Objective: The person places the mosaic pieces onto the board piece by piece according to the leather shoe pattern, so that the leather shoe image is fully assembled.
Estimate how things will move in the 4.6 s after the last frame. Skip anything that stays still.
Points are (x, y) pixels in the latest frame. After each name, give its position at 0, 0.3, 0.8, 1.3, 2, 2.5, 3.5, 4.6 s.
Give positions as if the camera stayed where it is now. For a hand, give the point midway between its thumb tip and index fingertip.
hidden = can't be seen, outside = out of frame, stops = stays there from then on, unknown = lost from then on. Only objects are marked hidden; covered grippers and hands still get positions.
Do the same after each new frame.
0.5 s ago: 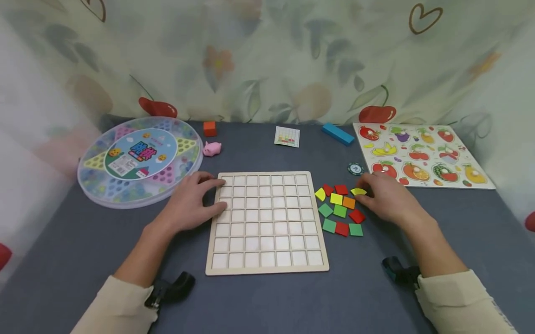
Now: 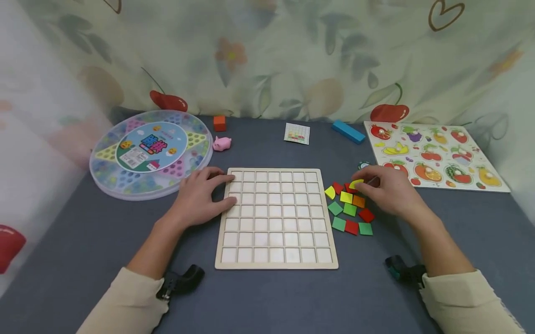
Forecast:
yellow quarter-circle tile: (356, 184) (327, 183) (269, 197) (245, 212) stops
yellow quarter-circle tile: (330, 192) (330, 192) (330, 192) (330, 192) (330, 192) (330, 191) (330, 190) (274, 212)
right hand: (349, 183) (322, 184) (271, 195) (247, 208) (248, 209) (265, 200) (327, 191) (272, 208)

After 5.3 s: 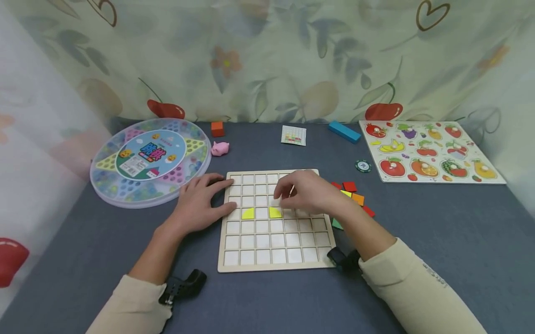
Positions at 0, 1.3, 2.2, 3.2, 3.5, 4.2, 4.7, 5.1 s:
yellow square tile: (346, 194) (323, 193) (261, 227) stops
orange square tile: (358, 199) (358, 199) (358, 199) (356, 199) (356, 199) (340, 194) (275, 209) (247, 225)
right hand: (280, 202) (318, 191) (259, 222) (344, 196) (353, 197) (334, 188) (274, 204) (246, 218)

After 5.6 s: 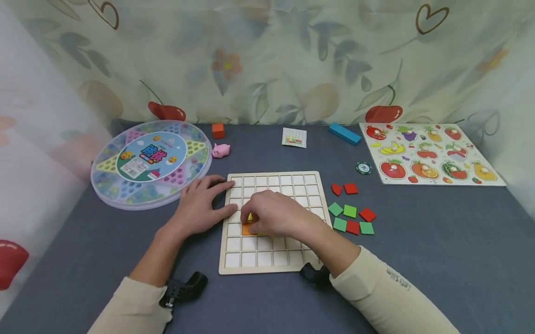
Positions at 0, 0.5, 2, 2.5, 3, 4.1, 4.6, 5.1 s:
green square tile: (339, 225) (339, 225) (304, 219) (248, 242) stops
red square tile: (353, 227) (353, 227) (353, 227) (353, 227) (353, 227) hidden (350, 226) (338, 214)
right hand: (248, 226) (283, 218) (303, 216) (247, 235) (246, 239) (334, 225) (347, 225) (333, 211)

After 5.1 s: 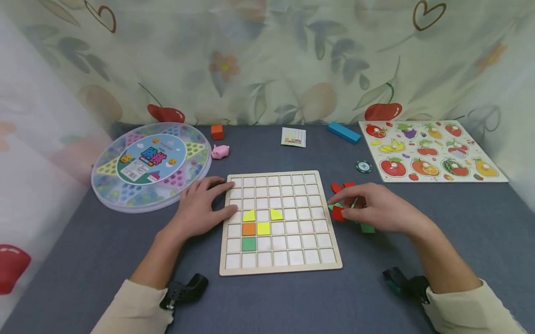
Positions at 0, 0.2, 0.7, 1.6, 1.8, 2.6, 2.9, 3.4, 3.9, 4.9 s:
red square tile: (338, 213) (320, 217) (271, 232) (263, 244) stops
red square tile: (367, 214) (367, 214) (367, 214) (367, 214) (367, 214) (367, 214) (367, 213) (369, 209) (335, 197) (279, 239)
right hand: (333, 210) (317, 212) (270, 225) (263, 238) (275, 230) (356, 210) (362, 210) (363, 206) (329, 195) (276, 233)

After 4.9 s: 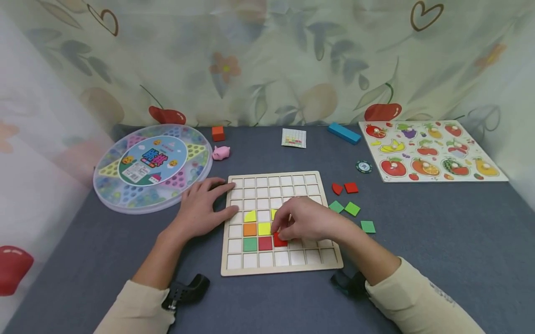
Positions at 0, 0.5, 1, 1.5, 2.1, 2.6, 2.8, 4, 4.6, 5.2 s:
light green square tile: (352, 209) (352, 209) (352, 209) (352, 209) (356, 211) (345, 198) (333, 200) (295, 242) stops
right hand: (277, 233) (279, 237) (301, 222) (338, 208) (348, 208) (337, 197) (328, 199) (293, 236) (313, 221) (356, 218)

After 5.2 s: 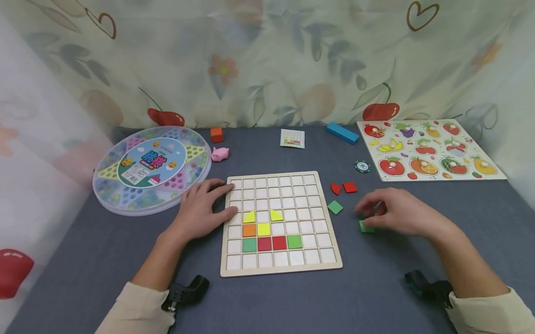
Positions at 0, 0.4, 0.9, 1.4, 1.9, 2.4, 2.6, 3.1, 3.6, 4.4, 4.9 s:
green square tile: (366, 226) (368, 227) (349, 219) (315, 230) (309, 242) stops
green square tile: (335, 207) (335, 207) (335, 207) (335, 207) (335, 207) (335, 207) (335, 207) (339, 209) (325, 204) (278, 222) (277, 225)
right hand: (354, 218) (360, 225) (342, 215) (311, 225) (305, 233) (321, 214) (327, 209) (334, 209) (321, 202) (277, 216) (275, 219)

